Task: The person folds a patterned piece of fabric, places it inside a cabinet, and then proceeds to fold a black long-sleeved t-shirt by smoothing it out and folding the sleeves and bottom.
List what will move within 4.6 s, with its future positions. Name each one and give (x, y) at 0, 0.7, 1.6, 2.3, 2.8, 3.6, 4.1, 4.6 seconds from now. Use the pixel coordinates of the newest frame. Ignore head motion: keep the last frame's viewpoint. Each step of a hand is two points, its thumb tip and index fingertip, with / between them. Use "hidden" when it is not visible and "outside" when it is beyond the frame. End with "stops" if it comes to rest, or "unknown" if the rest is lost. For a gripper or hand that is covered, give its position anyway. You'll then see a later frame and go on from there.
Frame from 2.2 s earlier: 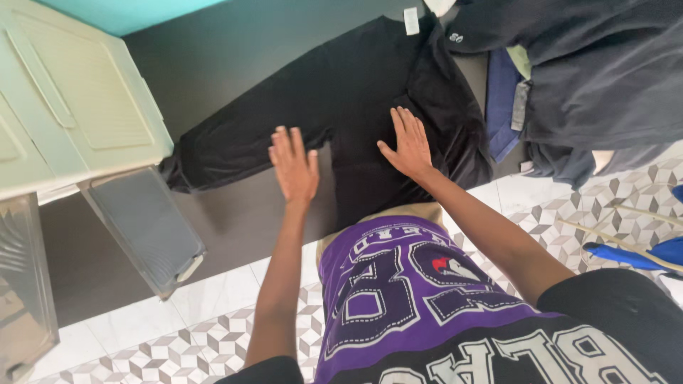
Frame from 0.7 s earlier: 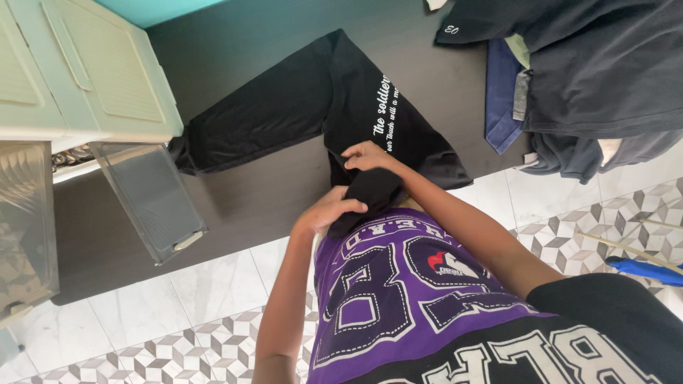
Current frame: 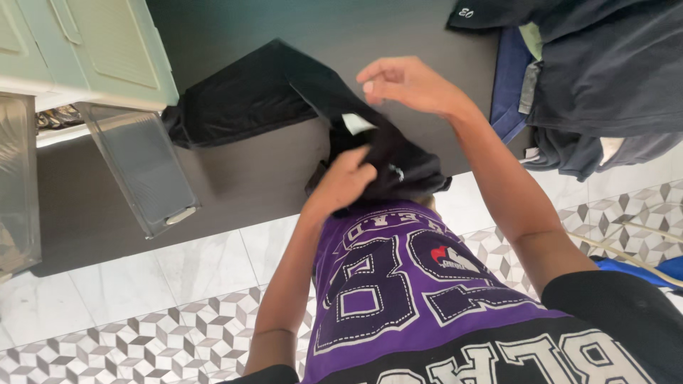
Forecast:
black long-sleeved t-shirt: (357, 144) (364, 167) (400, 136) (386, 117) (363, 76) (365, 59) (365, 55) (348, 51)
left hand: (370, 170)/(381, 157) (440, 235)/(477, 230) (336, 163)/(347, 161) (333, 107)/(335, 97) (267, 6)/(261, 3) (334, 136)/(328, 134) (365, 140)/(374, 150) (354, 138)/(354, 135)
right hand: (364, 94)/(359, 86) (335, 127)/(339, 128) (538, 55)/(528, 75) (412, 80)/(426, 42) outside (397, 135)/(406, 126) (365, 158)/(361, 151) (375, 131)/(371, 130)

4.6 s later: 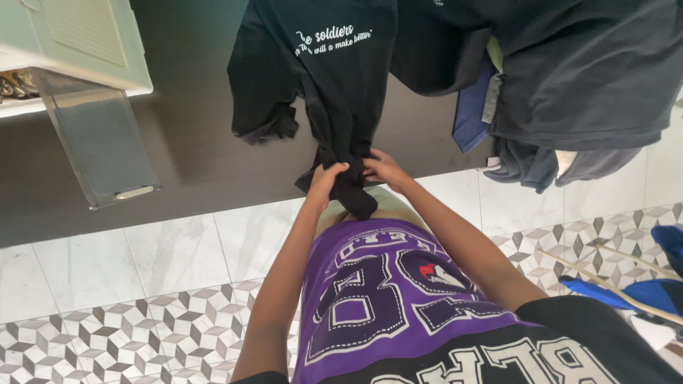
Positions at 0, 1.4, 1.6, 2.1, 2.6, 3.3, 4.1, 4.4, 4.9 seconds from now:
black long-sleeved t-shirt: (344, 80) (339, 82) (335, 83) (334, 80) (326, 87) (341, 121) (342, 114) (340, 92) (337, 77)
left hand: (345, 166)/(344, 162) (293, 176)/(287, 167) (301, 164)/(276, 164) (262, 118)/(259, 118) (262, 158)/(251, 159) (189, 143)/(168, 145) (275, 107)/(251, 88) (280, 67)/(245, 29) (276, 62)/(247, 30)
right hand: (365, 158)/(361, 155) (420, 139)/(416, 141) (417, 137)/(405, 141) (423, 117)/(427, 128) (415, 156)/(427, 141) (383, 174)/(388, 158) (370, 97)/(377, 70) (360, 48)/(363, 20) (367, 47)/(375, 17)

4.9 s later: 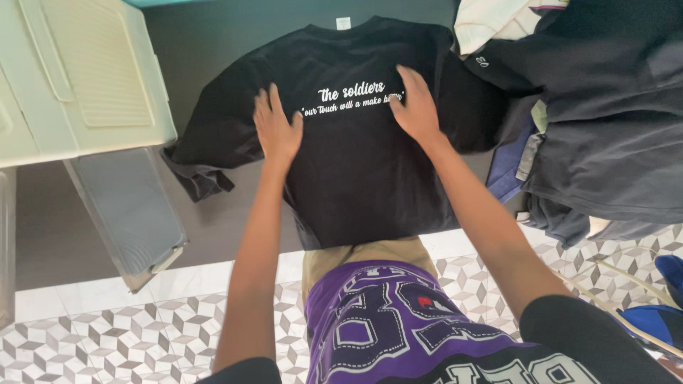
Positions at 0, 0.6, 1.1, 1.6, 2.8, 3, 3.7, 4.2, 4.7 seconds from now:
black long-sleeved t-shirt: (361, 130) (356, 128) (339, 162) (315, 177) (295, 221) (291, 218) (292, 211) (294, 207) (290, 221)
left hand: (296, 114)/(268, 84) (293, 192)/(286, 192) (255, 221)/(247, 208) (310, 231)/(303, 215) (400, 233)/(387, 214) (370, 226)/(354, 205) (348, 225)/(339, 204) (369, 241)/(370, 218) (401, 246)/(373, 200)
right hand: (393, 99)/(403, 69) (425, 176)/(437, 163) (417, 216)/(430, 201) (468, 163)/(465, 167) (412, 215)/(413, 212) (507, 211)/(518, 222) (628, 224)/(633, 212) (617, 214)/(613, 215) (443, 176)/(449, 186)

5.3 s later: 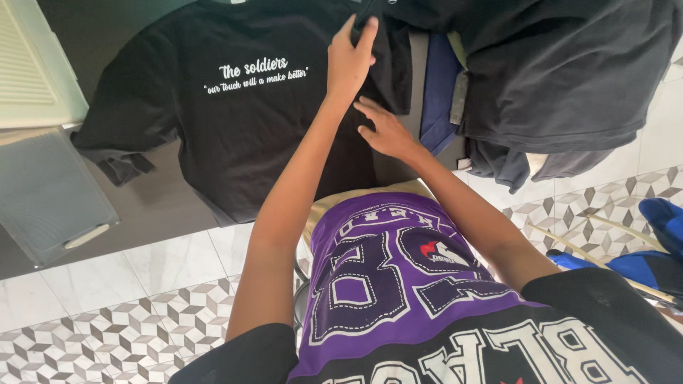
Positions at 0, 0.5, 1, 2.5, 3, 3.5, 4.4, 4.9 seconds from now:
black long-sleeved t-shirt: (269, 107) (284, 103) (277, 107) (351, 63) (355, 85) (362, 88) stops
left hand: (371, 20)/(367, 24) (217, 43)/(228, 50) (193, 88)/(174, 94) (257, 124)/(247, 119) (185, 99)/(189, 101) (196, 88)/(203, 95) (219, 82)/(223, 94) (134, 87)/(114, 78)
right hand: (361, 127)/(357, 102) (355, 130)/(358, 108) (351, 144)/(343, 124) (447, 67)/(458, 53) (408, 113)/(417, 92) (412, 119)/(423, 100) stops

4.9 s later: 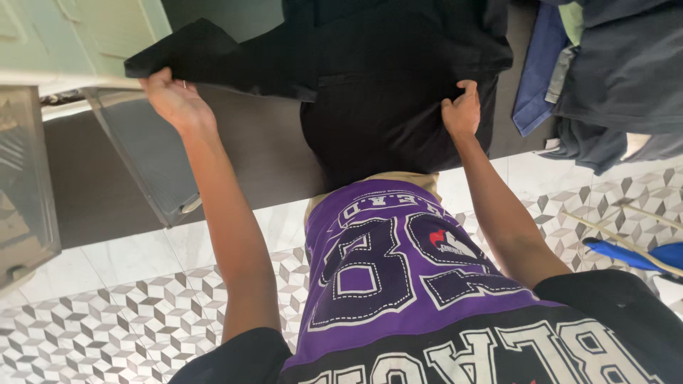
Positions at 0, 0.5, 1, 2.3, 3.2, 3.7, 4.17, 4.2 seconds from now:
left hand: (167, 72)/(147, 63) (305, 103)/(320, 91) (310, 100)/(319, 69) (297, 101)/(297, 83) (320, 67)/(312, 48) (337, 47)/(331, 14) (308, 72)/(278, 57) (309, 79)/(280, 67)
right hand: (447, 102)/(461, 85) (336, 122)/(331, 73) (381, 95)/(384, 64) (515, 30)/(518, 32) (485, 46)/(493, 55) (478, 9)/outside (504, 34)/(516, 15) (503, 47)/(515, 31)

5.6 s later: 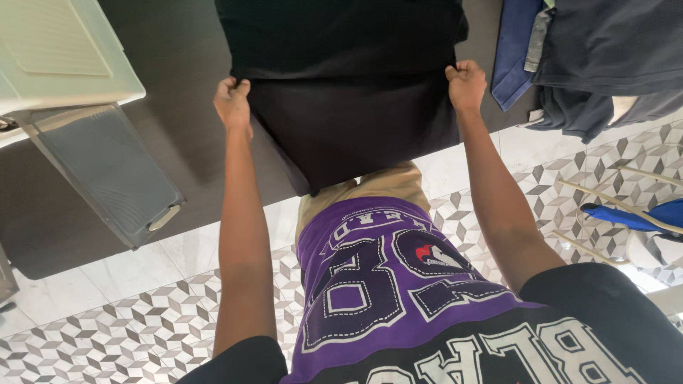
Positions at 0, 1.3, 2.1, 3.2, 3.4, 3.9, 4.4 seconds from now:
black long-sleeved t-shirt: (347, 73) (358, 72) (351, 61) (358, 47) (364, 32) outside outside
left hand: (246, 80)/(240, 79) (291, 179)/(289, 182) (303, 150)/(287, 126) (281, 18)/outside outside outside outside
right hand: (449, 69)/(454, 71) (463, 128)/(466, 128) (422, 120)/(431, 92) outside outside outside outside

